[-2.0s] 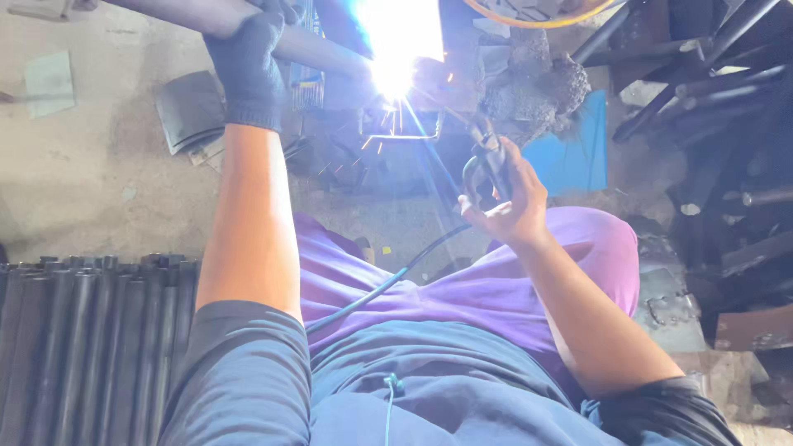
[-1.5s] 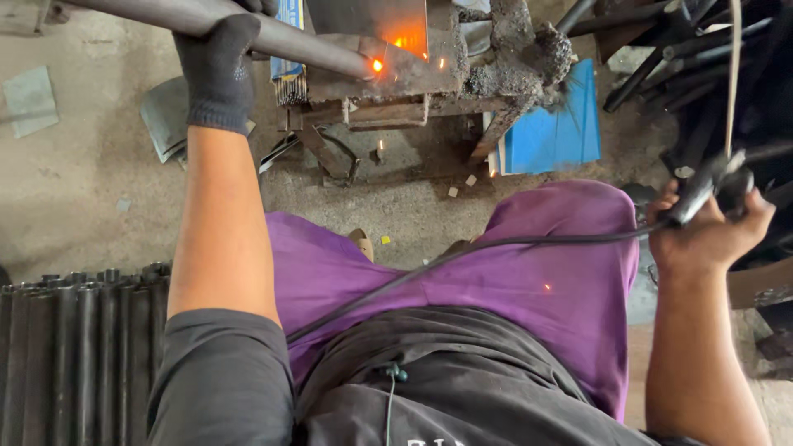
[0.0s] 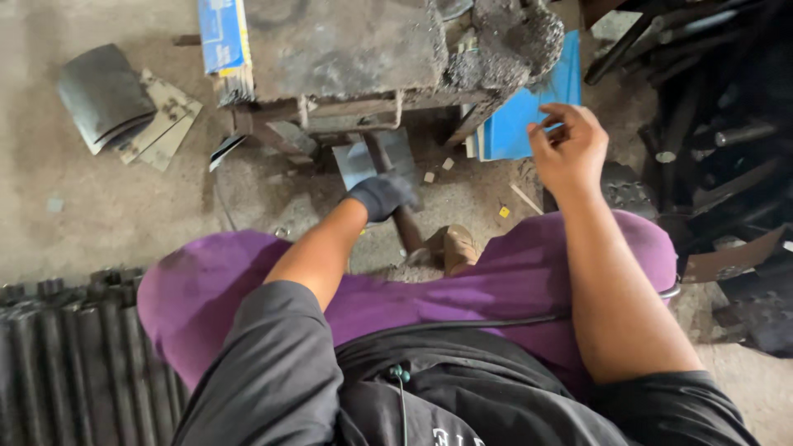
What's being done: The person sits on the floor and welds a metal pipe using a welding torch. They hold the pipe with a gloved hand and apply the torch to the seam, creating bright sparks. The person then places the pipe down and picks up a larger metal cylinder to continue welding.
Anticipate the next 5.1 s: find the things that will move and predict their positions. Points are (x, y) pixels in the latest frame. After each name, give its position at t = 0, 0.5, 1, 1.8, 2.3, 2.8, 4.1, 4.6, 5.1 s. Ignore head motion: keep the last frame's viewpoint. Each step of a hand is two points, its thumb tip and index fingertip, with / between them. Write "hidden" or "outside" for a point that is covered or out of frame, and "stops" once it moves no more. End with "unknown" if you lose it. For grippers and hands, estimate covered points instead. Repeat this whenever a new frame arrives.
steel pipe with attached curved plate: (392, 188) (397, 197) (393, 177) (382, 165) (386, 154) (379, 150) stops
left hand: (401, 199)/(411, 204) (405, 212)/(407, 215) (378, 168)/(362, 138) (418, 205)/(389, 198) (415, 212)/(399, 210) (409, 202)/(390, 187) (411, 242)/(433, 219) (412, 253)/(436, 234) (405, 242)/(436, 211)
right hand: (536, 124)/(544, 109) (523, 134)/(529, 118) (513, 103)/(521, 86) (519, 121)/(527, 110) (509, 120)/(516, 109) (518, 115)/(524, 106) (517, 131)/(522, 122) stops

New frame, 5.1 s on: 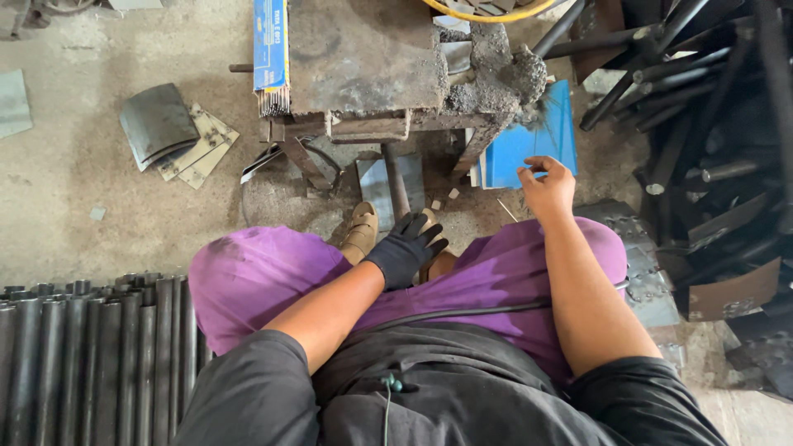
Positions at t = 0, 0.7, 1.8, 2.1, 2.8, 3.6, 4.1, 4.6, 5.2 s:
steel pipe with attached curved plate: (396, 183) (389, 198) (389, 198) (389, 198) (389, 198) (375, 204) (303, 240) (353, 263) (337, 163)
left hand: (417, 271)/(446, 241) (405, 237)/(384, 167) (308, 180)/(258, 175) (315, 185)/(265, 175) (369, 247)/(378, 197) (387, 217)/(387, 210) (332, 124)/(289, 109) (341, 249)/(341, 159) (347, 180)/(378, 96)
right hand: (521, 170)/(527, 163) (522, 172)/(528, 164) (512, 172)/(517, 165) (513, 173)/(517, 167) (525, 182)/(530, 176) (538, 186)/(542, 181) (560, 180)/(560, 178) (564, 174)/(564, 173) (566, 188)/(571, 184)

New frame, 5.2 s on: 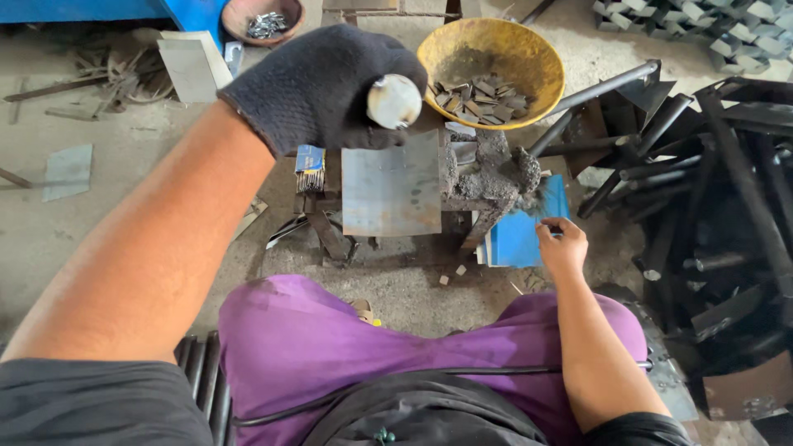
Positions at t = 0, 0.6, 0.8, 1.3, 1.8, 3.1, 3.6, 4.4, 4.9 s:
steel pipe with attached curved plate: (392, 124) (374, 93) stops
welding electrode holder with rod and cable: hidden hidden hidden hidden hidden hidden (730, 203) (481, 193) (473, 195)
small flat metal piece: hidden hidden hidden hidden (525, 80) (394, 186) (379, 194) hidden hidden
left hand: (393, 143)/(417, 87) (356, 132)/(338, 142) (369, 175)/(357, 185) (380, 169)/(366, 178) (382, 171)/(368, 180) (395, 195)/(401, 194) (382, 205)/(385, 201) (356, 150)/(348, 148) (351, 150)/(347, 146)
right hand: (541, 225)/(544, 223) (544, 223)/(548, 218) (535, 201)/(549, 209) (521, 90)/(526, 79) (525, 90)/(524, 80) (624, 322)/(600, 331) (787, 188)/(750, 175) (482, 176)/(479, 183) (474, 181)/(471, 184)

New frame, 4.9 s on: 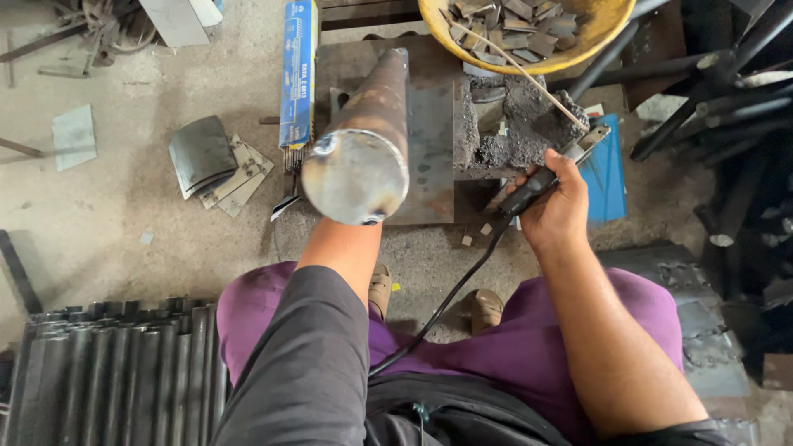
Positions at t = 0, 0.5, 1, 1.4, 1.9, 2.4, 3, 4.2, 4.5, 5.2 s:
welding electrode holder with rod and cable: (550, 172) (538, 180) (534, 181) (533, 186) (527, 180) (522, 181) (508, 194) (488, 204) stops
right hand: (553, 154)/(548, 157) (538, 161)/(533, 168) (531, 167)/(511, 154) (526, 171)/(526, 172) (511, 172)/(519, 176) (504, 170)/(516, 173) (500, 176)/(506, 180) (488, 182)/(487, 191) stops

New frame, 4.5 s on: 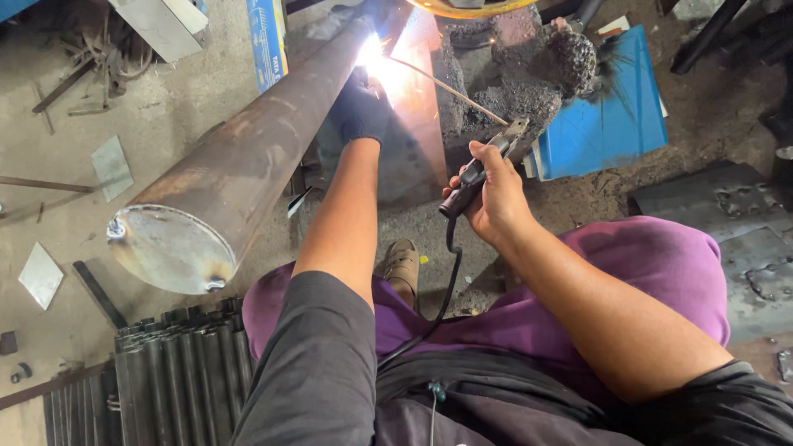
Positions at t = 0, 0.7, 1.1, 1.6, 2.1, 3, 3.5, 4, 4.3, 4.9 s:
steel pipe with attached curved plate: (266, 139) (266, 139) (266, 139) (266, 139) (266, 139) (307, 150) (291, 152) (287, 157) (288, 149) (298, 152)
welding electrode holder with rod and cable: (482, 168) (482, 167) (505, 154) (542, 137) (543, 143) (520, 134) (508, 134) stops
small flat metal piece: (370, 68) (366, 68) (364, 68) (390, 55) (390, 55) (390, 55) hidden hidden hidden hidden
left hand: (368, 77)/(362, 78) (369, 75)/(364, 79) (370, 74)/(363, 80) (365, 84)/(353, 75) (393, 87)/(370, 72) (362, 78)/(353, 71) (364, 117)/(333, 90) (364, 116)/(328, 88) (363, 116)/(337, 88) (374, 116)/(338, 85)
right hand: (477, 145)/(479, 154) (474, 145)/(478, 153) (500, 133)/(503, 140) (544, 111)/(535, 122) (544, 120)/(527, 119) (482, 168)/(533, 107) (474, 169)/(521, 106) stops

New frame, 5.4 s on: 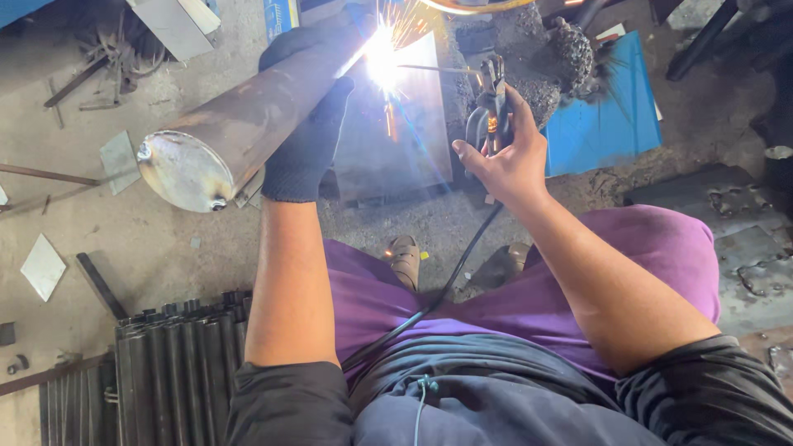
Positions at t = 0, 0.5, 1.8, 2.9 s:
steel pipe with attached curved plate: (270, 102) (257, 108) (256, 110) (250, 113)

